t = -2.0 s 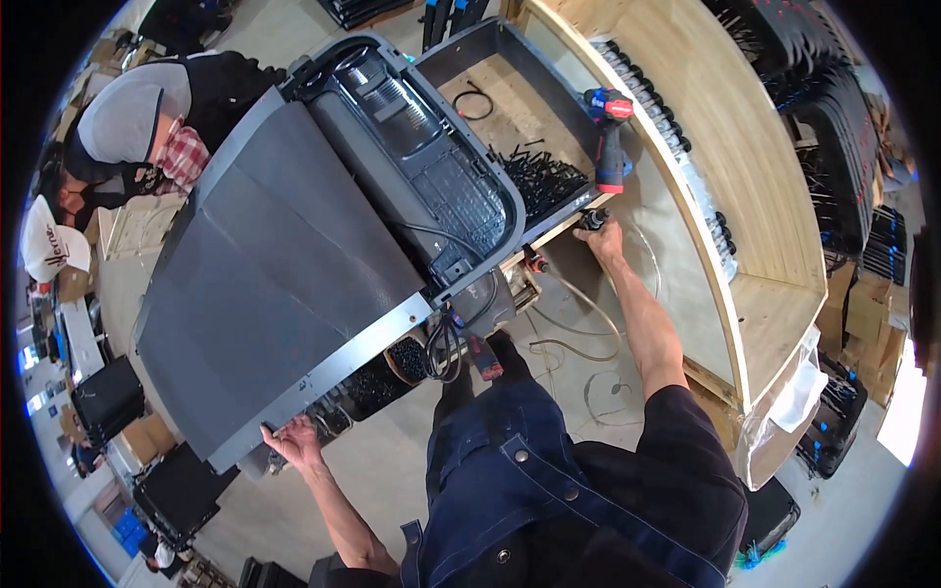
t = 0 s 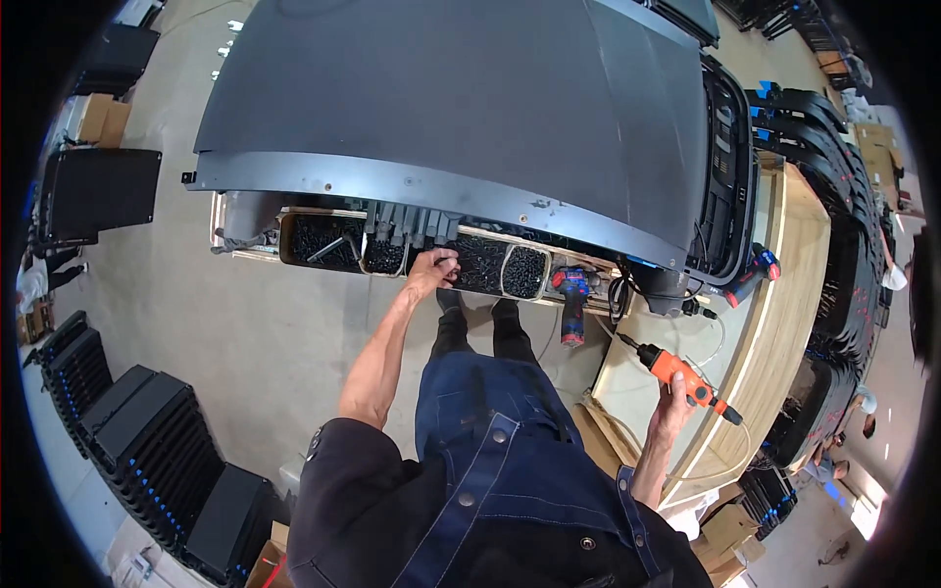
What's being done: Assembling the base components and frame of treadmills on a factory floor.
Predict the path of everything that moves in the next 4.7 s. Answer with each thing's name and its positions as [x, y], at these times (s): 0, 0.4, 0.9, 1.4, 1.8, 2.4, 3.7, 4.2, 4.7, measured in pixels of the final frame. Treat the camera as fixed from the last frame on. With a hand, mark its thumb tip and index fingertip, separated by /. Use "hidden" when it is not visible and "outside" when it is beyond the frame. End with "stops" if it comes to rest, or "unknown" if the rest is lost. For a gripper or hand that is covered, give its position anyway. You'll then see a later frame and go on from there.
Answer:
orange pneumatic screwdriver: [679, 378] [681, 408] [679, 370] [728, 362] [753, 366] [744, 287] [737, 332] [714, 329] [681, 300]
handful of small black screws: [447, 270] [466, 279] [515, 322] [586, 321] [629, 321] [638, 309] [581, 310] [550, 286] [535, 247]
left hand: [454, 261]/[457, 255] [462, 265]/[479, 264] [516, 303]/[527, 305] [589, 300]/[600, 300] [633, 292]/[638, 299] [646, 283]/[657, 288] [580, 288]/[588, 292] [552, 258]/[561, 272] [537, 226]/[542, 235]
right hand: [681, 375]/[685, 364] [709, 410]/[702, 382] [684, 366]/[705, 323] [729, 356]/[742, 327] [739, 360]/[762, 338] [707, 275]/[735, 248] [737, 334]/[757, 297] [716, 324]/[739, 292] [624, 276]/[680, 246]

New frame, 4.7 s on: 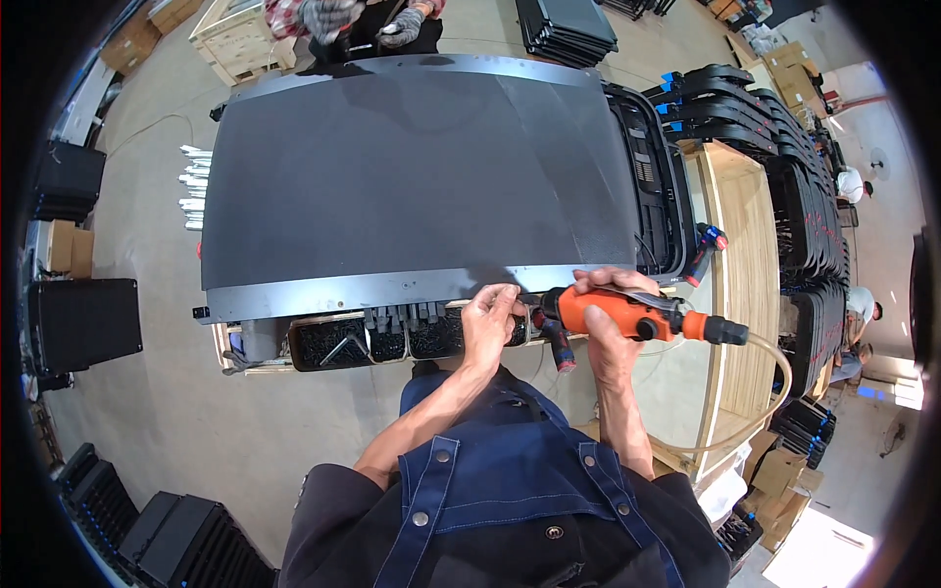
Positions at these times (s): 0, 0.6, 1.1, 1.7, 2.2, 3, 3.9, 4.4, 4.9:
orange pneumatic screwdriver: [629, 315] [575, 291] [552, 265] [549, 297] [471, 299] [339, 297] [321, 317] [310, 296] [183, 305]
handful of small black screws: [516, 306] [474, 333] [448, 351] [436, 359] [376, 337] [378, 360] [324, 375] [296, 369] [250, 327]
left hand: [513, 290]/[518, 295] [469, 319]/[483, 319] [443, 338]/[452, 331] [422, 346]/[433, 336] [375, 332]/[384, 327] [370, 344]/[383, 342] [314, 372]/[327, 358] [289, 365]/[298, 351] [237, 310]/[247, 313]
right hand: [586, 313]/[618, 278] [512, 295]/[521, 265] [509, 283]/[519, 240] [541, 295]/[548, 250] [458, 293]/[478, 249] [315, 311]/[298, 285] [308, 334]/[300, 272] [286, 297]/[299, 251] [181, 320]/[171, 284]

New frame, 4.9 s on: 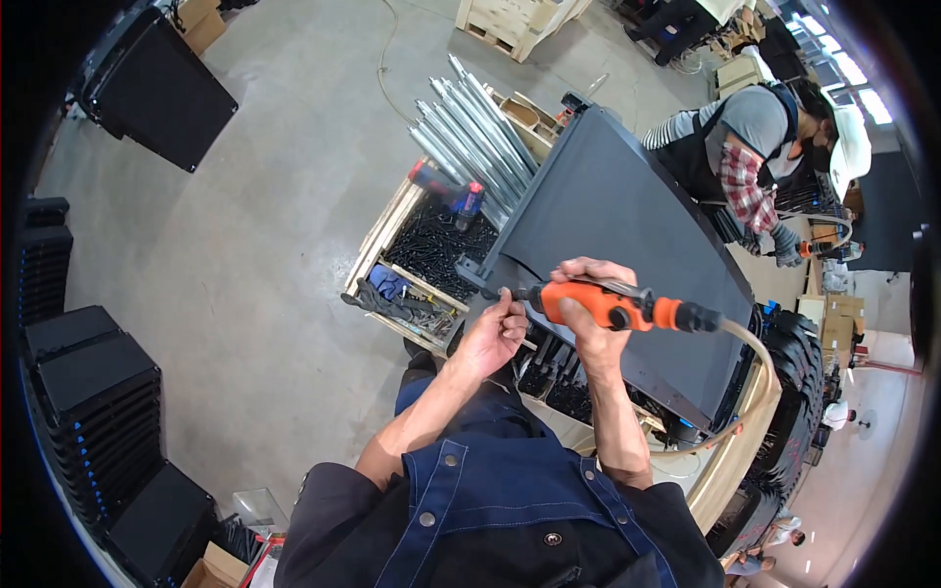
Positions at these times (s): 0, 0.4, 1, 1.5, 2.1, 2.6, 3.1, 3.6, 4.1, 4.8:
orange pneumatic screwdriver: [610, 307] [560, 270] [545, 260] [638, 365] [662, 494] [661, 448] [640, 423] hidden hidden hidden
steel roller with black pulley: hidden hidden hidden hidden hidden hidden [697, 456] [697, 456] [644, 440] [702, 472]
handful of small black screws: [507, 315] [512, 356] [524, 364] [512, 398] hidden hidden hidden hidden hidden hidden
left hand: [501, 288]/[515, 302] [515, 323]/[531, 332] [527, 340]/[536, 347] [508, 381]/[520, 384] [543, 379]/[535, 376] [518, 408]/[516, 411] [620, 460]/[609, 455] [717, 476]/[716, 472] [705, 473]/[708, 471] [711, 476]/[717, 471]
right hand: [561, 299]/[593, 268] [506, 289]/[515, 251] [499, 279]/[498, 246] [595, 370]/[617, 336] [657, 485]/[663, 485] [656, 442]/[663, 440] [640, 428]/[644, 422] [710, 491]/[704, 482] [638, 434]/[631, 436] [697, 476]/[690, 471]

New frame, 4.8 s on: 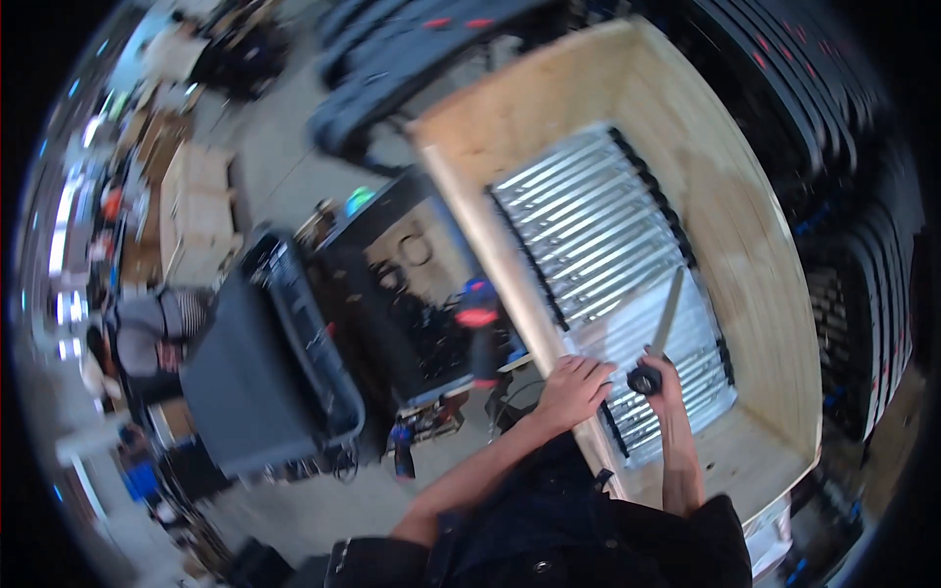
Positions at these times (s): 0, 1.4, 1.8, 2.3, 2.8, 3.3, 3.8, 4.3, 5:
steel roller with black pulley: [662, 332] [353, 471] [373, 485] [388, 496] [395, 504] [350, 494] [266, 433] [242, 265] hidden
black rubber drive belt loop: hidden [417, 259] [402, 259] [359, 442] [356, 484] [321, 447] [253, 344] [251, 203] hidden
left hand: [606, 386]/[611, 366] [359, 448]/[373, 437] [371, 469]/[381, 447] [375, 487]/[377, 456] [374, 498]/[370, 457] [307, 468]/[326, 430] [246, 353]/[253, 346] [241, 298]/[232, 295] [291, 452]/[285, 450]
right hand: [644, 358]/[644, 347] [420, 261]/[433, 259] [400, 259]/[421, 238] [357, 443]/[359, 421] [358, 492]/[356, 476] [330, 464]/[335, 445] [265, 369]/[245, 333] [231, 213]/[260, 207] [206, 303]/[229, 287]

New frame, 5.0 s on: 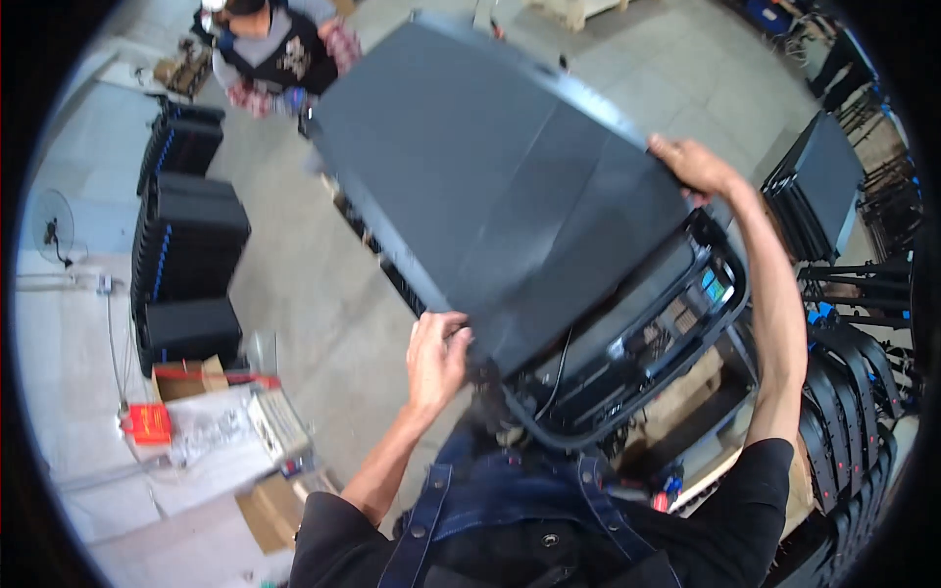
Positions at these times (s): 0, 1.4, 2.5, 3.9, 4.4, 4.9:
dark gray treadmill running belt: [493, 198] [514, 217] [555, 221] stops
left hand: [469, 337]/[464, 321] [516, 412]/[508, 408] [519, 398]/[512, 388] [529, 380]/[541, 395] [519, 369]/[533, 380] [516, 380]/[522, 373]
right hand: [646, 136]/[658, 162] [726, 229]/[721, 246] [601, 405]/[600, 408] [547, 423]/[555, 420] [533, 411]/[540, 404] [605, 480]/[620, 487]

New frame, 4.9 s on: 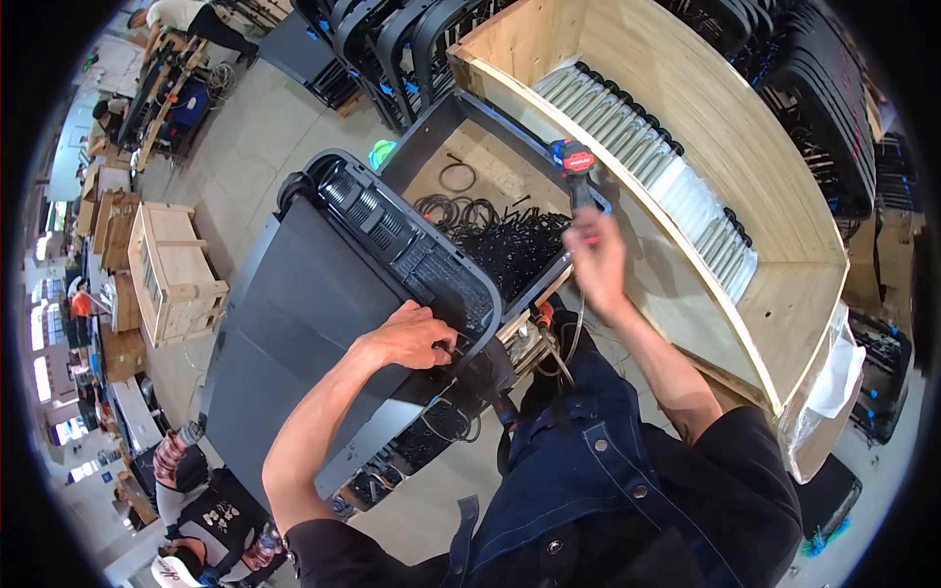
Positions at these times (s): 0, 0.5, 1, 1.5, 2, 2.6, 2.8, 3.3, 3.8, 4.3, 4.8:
blue and red cordless drill: [578, 176] [632, 213] [606, 296] [596, 274] [588, 268] [592, 285] stops
left hand: [446, 361]/[444, 354] [449, 362]/[448, 356] [450, 360]/[450, 355] [450, 364]/[451, 357] [444, 364]/[448, 359] [446, 371]/[446, 362] [444, 372]/[446, 361] [436, 375]/[445, 355] [444, 386]/[450, 370] stops
right hand: [563, 240]/[572, 218] [610, 232]/[613, 212] [605, 329]/[595, 302] [600, 308]/[592, 286] [596, 305]/[578, 284] [593, 312]/[565, 278] [597, 320]/[569, 289] [597, 320]/[568, 283] [595, 326]/[583, 289] [590, 321]/[576, 280] [597, 327]/[579, 298]

